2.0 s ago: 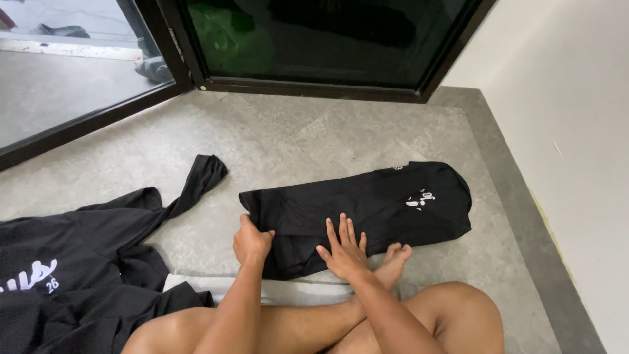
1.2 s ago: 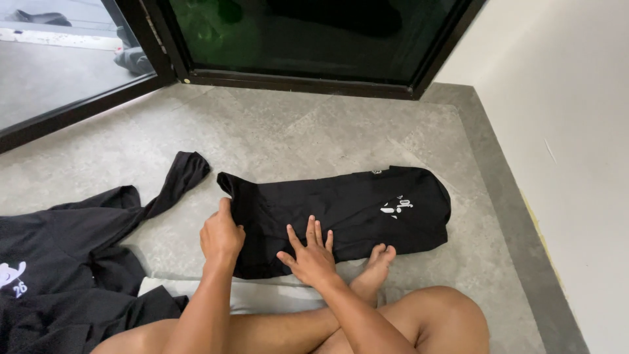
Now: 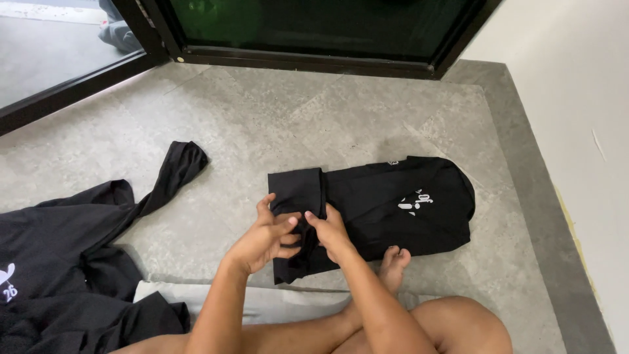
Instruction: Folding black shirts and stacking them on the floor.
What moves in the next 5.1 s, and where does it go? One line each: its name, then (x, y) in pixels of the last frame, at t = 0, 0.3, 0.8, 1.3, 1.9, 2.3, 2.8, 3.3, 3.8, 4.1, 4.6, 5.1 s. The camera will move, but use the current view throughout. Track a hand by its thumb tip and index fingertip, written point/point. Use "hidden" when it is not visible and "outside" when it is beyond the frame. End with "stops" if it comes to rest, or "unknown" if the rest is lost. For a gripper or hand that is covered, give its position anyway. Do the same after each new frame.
left hand: (294, 220)/(275, 198) (276, 232)/(270, 216) (288, 225)/(285, 220) (290, 221)/(292, 217) (293, 221)/(292, 202) (295, 222)/(287, 198) (301, 221)/(291, 196) (304, 222)/(306, 210) (302, 218)/(299, 197) (293, 211)/(298, 191) (278, 217)/(261, 203) (281, 224)/(269, 219)
right hand: (307, 213)/(313, 205) (310, 209)/(322, 195) (319, 200)/(308, 201) (316, 207)/(311, 214) (305, 225)/(306, 211) (310, 215)/(309, 209) (315, 214)/(312, 210) (318, 209)/(319, 212) (322, 212)/(323, 215) (295, 216)/(302, 193) (320, 207)/(323, 195) (316, 221)/(324, 214)

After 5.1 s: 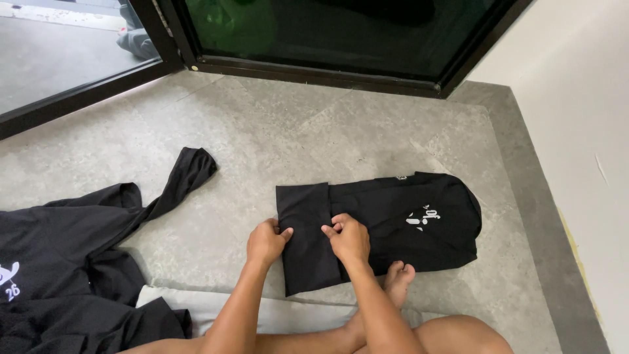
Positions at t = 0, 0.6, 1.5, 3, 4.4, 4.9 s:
black buttoned shirt with small white print: (377, 229) (354, 228) (345, 231) (319, 231) (310, 231) (310, 232)
left hand: (290, 233)/(278, 228) (265, 223)/(250, 216) (274, 218)/(278, 218) (293, 217)/(273, 211) (284, 234)/(260, 215) (280, 237)/(258, 216)
right hand: (326, 231)/(333, 225) (306, 234)/(306, 220) (287, 237)/(292, 226) (332, 216)/(347, 210) (345, 219)/(360, 213) (348, 222)/(362, 211)

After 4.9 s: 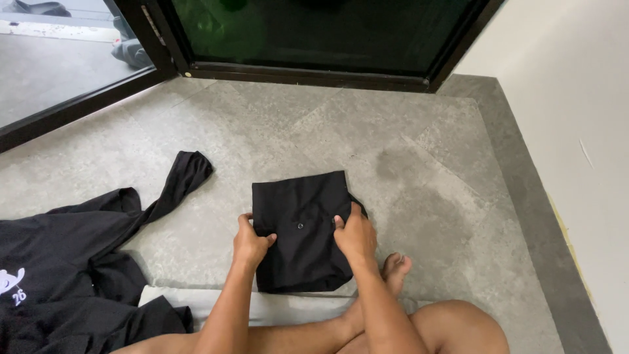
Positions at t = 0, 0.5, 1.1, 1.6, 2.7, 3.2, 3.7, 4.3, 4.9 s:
left hand: (274, 236)/(253, 217) (277, 231)/(261, 197) (301, 218)/(281, 192) (356, 221)/(341, 186) (284, 288)/(281, 226) (285, 289)/(293, 233) (295, 288)/(311, 249) (326, 295)/(331, 250) (325, 298)/(330, 257)
right hand: (340, 219)/(353, 207) (286, 260)/(300, 222) (280, 267)/(297, 225) (288, 265)/(301, 223) (330, 265)/(326, 238) (357, 277)/(347, 252) (353, 283)/(358, 288) (356, 265)/(379, 225) (350, 270)/(372, 223)

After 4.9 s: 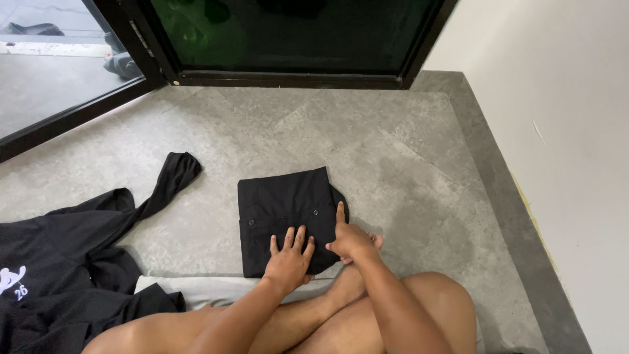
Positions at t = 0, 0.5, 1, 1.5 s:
left hand: (307, 276)/(310, 240) (307, 265)/(311, 246) (302, 263)/(310, 238) (277, 239)/(287, 230)
right hand: (328, 248)/(347, 205) (327, 247)/(352, 207) (326, 230)/(352, 208) (356, 209)/(350, 200)

